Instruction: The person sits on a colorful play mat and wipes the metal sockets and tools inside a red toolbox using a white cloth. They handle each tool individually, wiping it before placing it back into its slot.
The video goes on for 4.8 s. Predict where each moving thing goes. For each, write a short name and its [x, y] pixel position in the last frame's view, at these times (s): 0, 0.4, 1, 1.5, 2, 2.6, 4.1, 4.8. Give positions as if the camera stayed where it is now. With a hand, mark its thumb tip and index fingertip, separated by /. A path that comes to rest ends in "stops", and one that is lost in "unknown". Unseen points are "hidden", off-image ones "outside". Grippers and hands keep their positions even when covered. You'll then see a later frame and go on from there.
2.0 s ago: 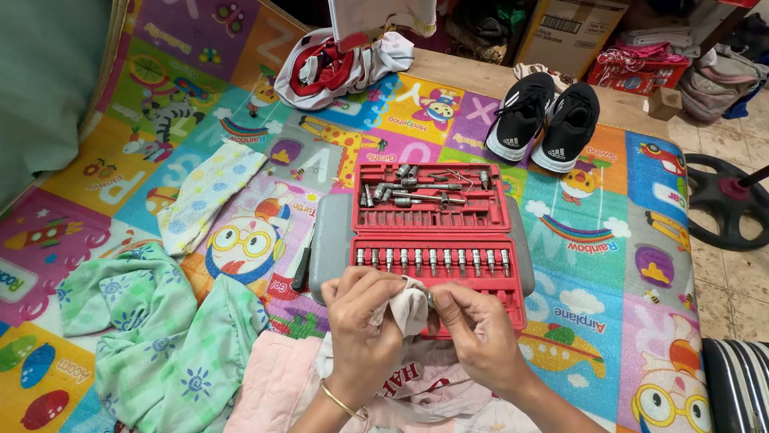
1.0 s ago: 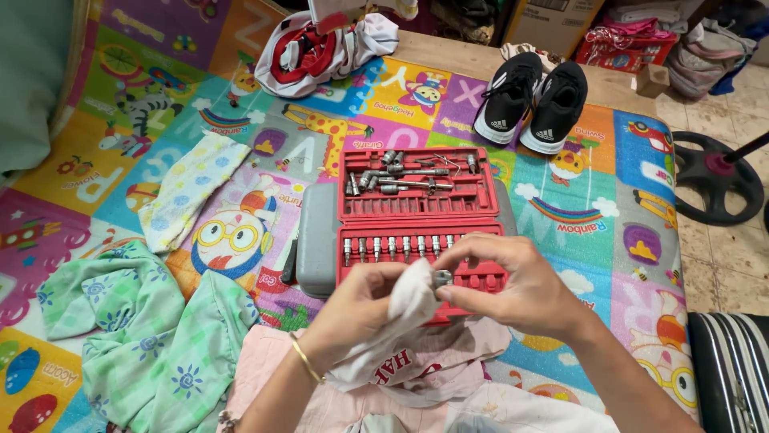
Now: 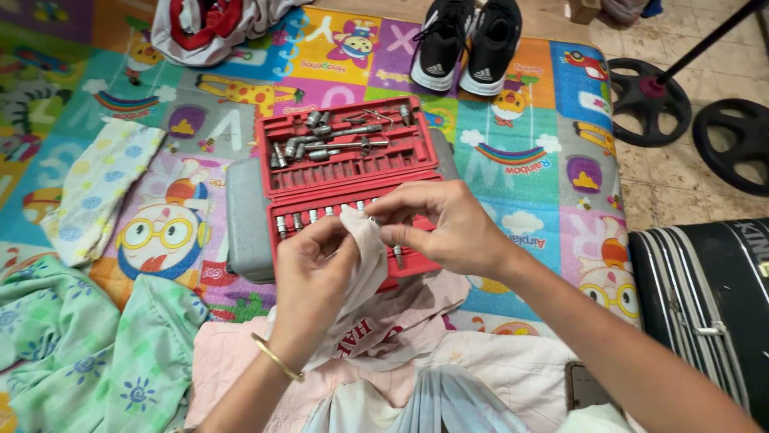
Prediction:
white cloth with red lettering: [373, 301] [371, 299] [372, 301] [333, 316] [350, 314] [353, 316] [341, 318] [313, 305]
metal bit socket: [374, 221] [356, 220] [381, 213] [438, 243] [427, 245] stops
left hand: [357, 237]/[367, 232] [368, 244]/[377, 247] [350, 250]/[351, 249] [258, 258]/[257, 247] [288, 269]/[281, 254] [290, 278]/[276, 249] [282, 261]/[281, 256] [268, 251]/[285, 229]
right hand: [384, 237]/[369, 213] [365, 228]/[349, 216] [386, 211]/[387, 206] [440, 238]/[443, 228] [427, 241]/[430, 229] [429, 245]/[435, 226] [412, 126]/[415, 120] [399, 120]/[402, 109]

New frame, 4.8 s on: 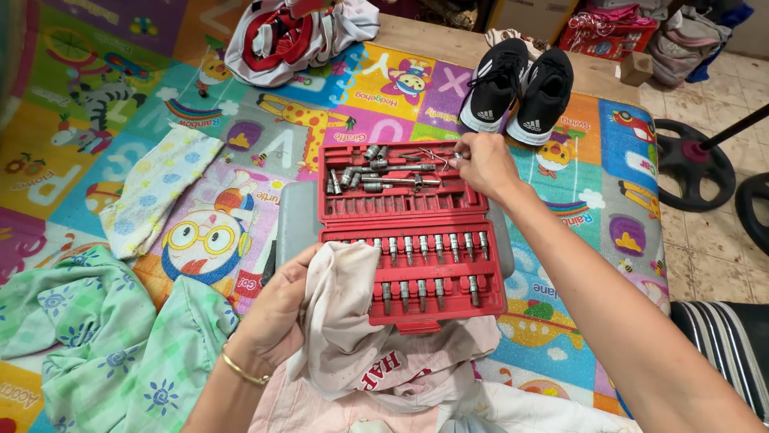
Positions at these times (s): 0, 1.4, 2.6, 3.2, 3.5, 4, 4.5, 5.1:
white cloth with red lettering: [367, 337] [405, 355] [398, 347] [380, 338] [388, 340] [401, 344] [410, 343] [387, 325]
metal bit socket: [459, 156] [392, 267] [410, 258] [402, 268] [393, 275] [395, 279] [394, 275] [400, 268]
left hand: [330, 277]/[347, 257] [368, 287]/[376, 273] [382, 269]/[388, 265] [369, 285]/[383, 261] [386, 289]/[398, 283] [378, 288]/[385, 280] [375, 294]/[382, 268] [384, 286]/[395, 293]
right hand: [454, 162]/[458, 151] [388, 259]/[404, 281] [415, 259]/[412, 261] [409, 259]/[395, 256] [393, 268]/[383, 267] [395, 270]/[408, 273] [388, 256]/[403, 287] [423, 270]/[396, 264]

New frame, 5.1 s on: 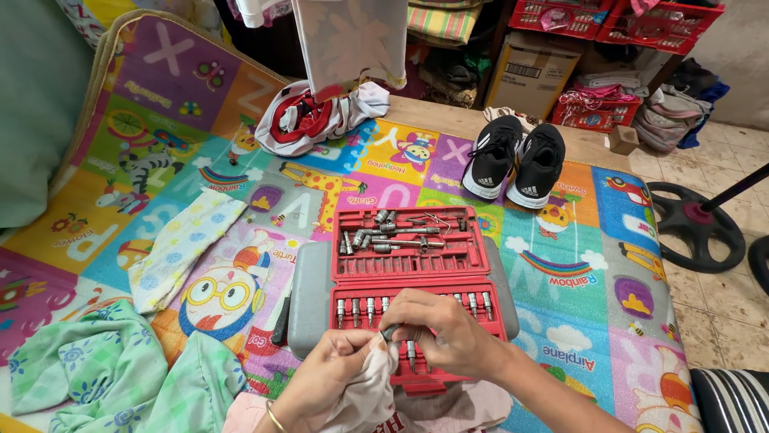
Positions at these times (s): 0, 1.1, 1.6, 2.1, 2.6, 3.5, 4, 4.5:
white cloth with red lettering: [382, 391] [369, 382] [390, 387] [404, 393] [404, 379] [383, 382] [377, 381] [383, 389]
metal bit socket: [389, 332] [453, 357] [393, 358] [410, 376] [400, 358] [408, 324] [400, 332] [395, 334]
left hand: [380, 350]/[391, 358] [339, 337]/[370, 327] [383, 396]/[402, 384] [391, 386]/[397, 394] [397, 360]/[397, 352] [390, 329]/[400, 346] [363, 338]/[380, 335] [390, 351]/[400, 349]
right hand: [416, 335]/[389, 329] [457, 352]/[442, 361] [402, 357]/[391, 357] [418, 382]/[404, 374] [406, 343]/[425, 347] [414, 331]/[408, 321] [405, 324]/[390, 323] [394, 328]/[390, 331]

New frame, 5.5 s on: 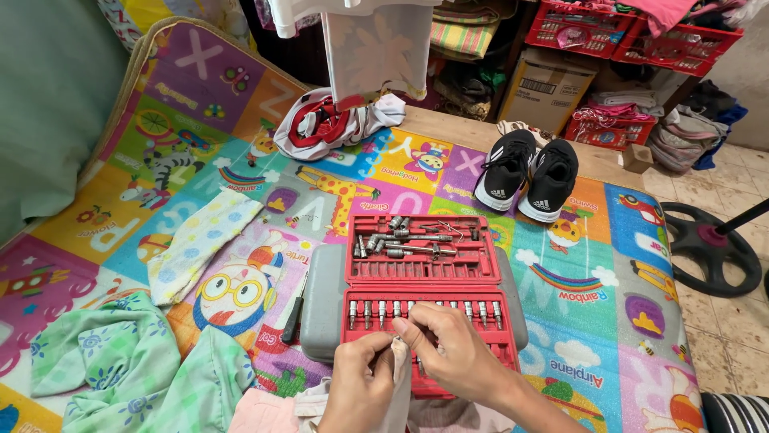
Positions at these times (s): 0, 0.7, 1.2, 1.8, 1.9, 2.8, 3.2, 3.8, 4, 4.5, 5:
white cloth with red lettering: [398, 401] [390, 395] [393, 418] [373, 431] [372, 432] [383, 429] [390, 424] [403, 428] [397, 428] [407, 427] [405, 422]
metal bit socket: [399, 340] [410, 327] [416, 343] [415, 373] [415, 374] [381, 381] [388, 388] [396, 376] [404, 374] stops
left hand: [396, 350]/[400, 352] [390, 364]/[407, 351] [378, 360]/[361, 388] [317, 415]/[309, 420] [329, 409]/[328, 421] [381, 403]/[389, 387] [373, 408]/[383, 391] [387, 388]/[388, 382] [387, 383]/[412, 388] [401, 391]/[398, 393] [386, 385]/[397, 379]
right hand: [397, 324]/[416, 337] [418, 320]/[404, 320] [421, 333]/[405, 332] [422, 362]/[407, 356] [422, 365]/[408, 360] [389, 379]/[380, 371] [405, 379]/[398, 391] [400, 379]/[390, 360] [400, 376]/[395, 372] [408, 378]/[397, 361] [432, 354]/[414, 346]

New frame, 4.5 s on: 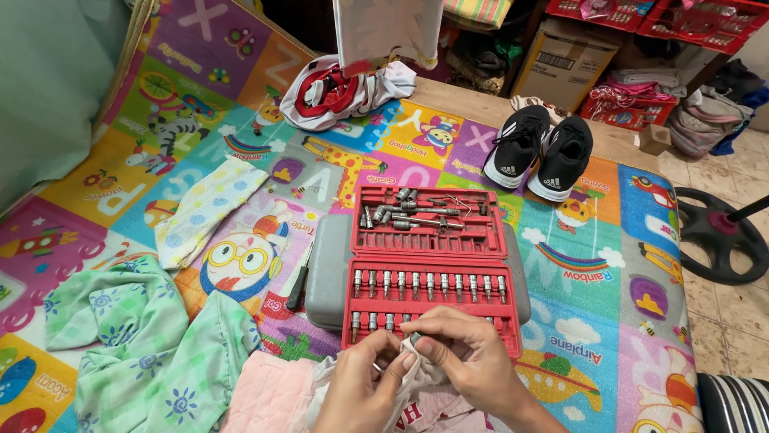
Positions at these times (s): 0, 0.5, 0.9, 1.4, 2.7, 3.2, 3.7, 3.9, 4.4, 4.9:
white cloth with red lettering: [412, 391] [411, 386] [408, 389] [404, 388] [403, 383] [415, 387] [415, 388] [415, 390] [411, 392] [383, 394]
metal bit socket: [412, 342] [410, 343] [412, 335] [405, 333] [508, 334] [507, 329] [503, 335] stops
left hand: [407, 358]/[404, 360] [393, 351]/[404, 346] [404, 346]/[404, 344] [399, 337]/[404, 341] [344, 315]/[336, 303] [409, 374]/[345, 279] [401, 353]/[343, 276] [400, 349]/[339, 275] [399, 352]/[338, 275] [350, 337]/[321, 312]
right hand: [416, 345]/[405, 328] [441, 323]/[422, 315] [425, 344]/[419, 331] [410, 352]/[411, 323] [509, 328]/[506, 320] [502, 341]/[511, 295] [508, 320]/[511, 310] [505, 320]/[511, 314] [508, 321]/[509, 315] [516, 257]/[517, 248]

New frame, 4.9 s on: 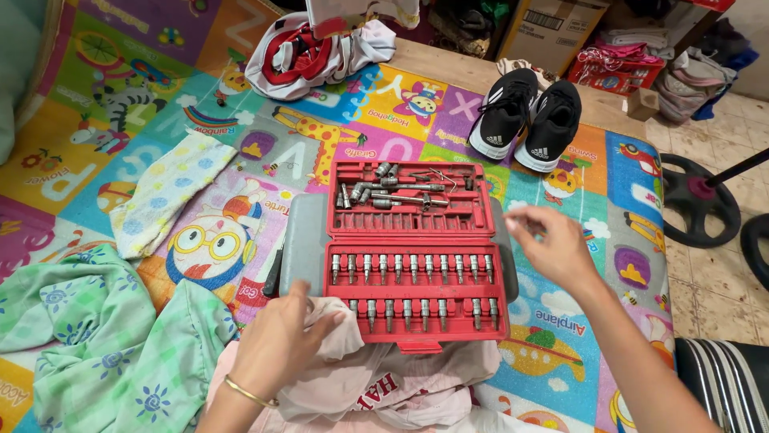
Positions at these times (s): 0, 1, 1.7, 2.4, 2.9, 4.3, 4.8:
white cloth with red lettering: [373, 373] [349, 355] [376, 363] [376, 363] [374, 363] [367, 345] [355, 340]
metal sliding T-handle bar: [416, 200] [412, 199] [372, 296] [358, 319] [364, 318] [365, 292] [373, 306]
left hand: [336, 318]/[304, 293] [337, 306]/[358, 287] [366, 319]/[366, 298] [372, 329]/[380, 316] [365, 322]/[377, 313] [364, 295]/[381, 297] [340, 285]/[357, 282]
right hand: [509, 227]/[509, 218] [427, 214]/[421, 198] [393, 314]/[382, 292] [386, 339]/[393, 350] [390, 339]/[391, 368] [388, 322]/[391, 313] [407, 334]/[394, 338]

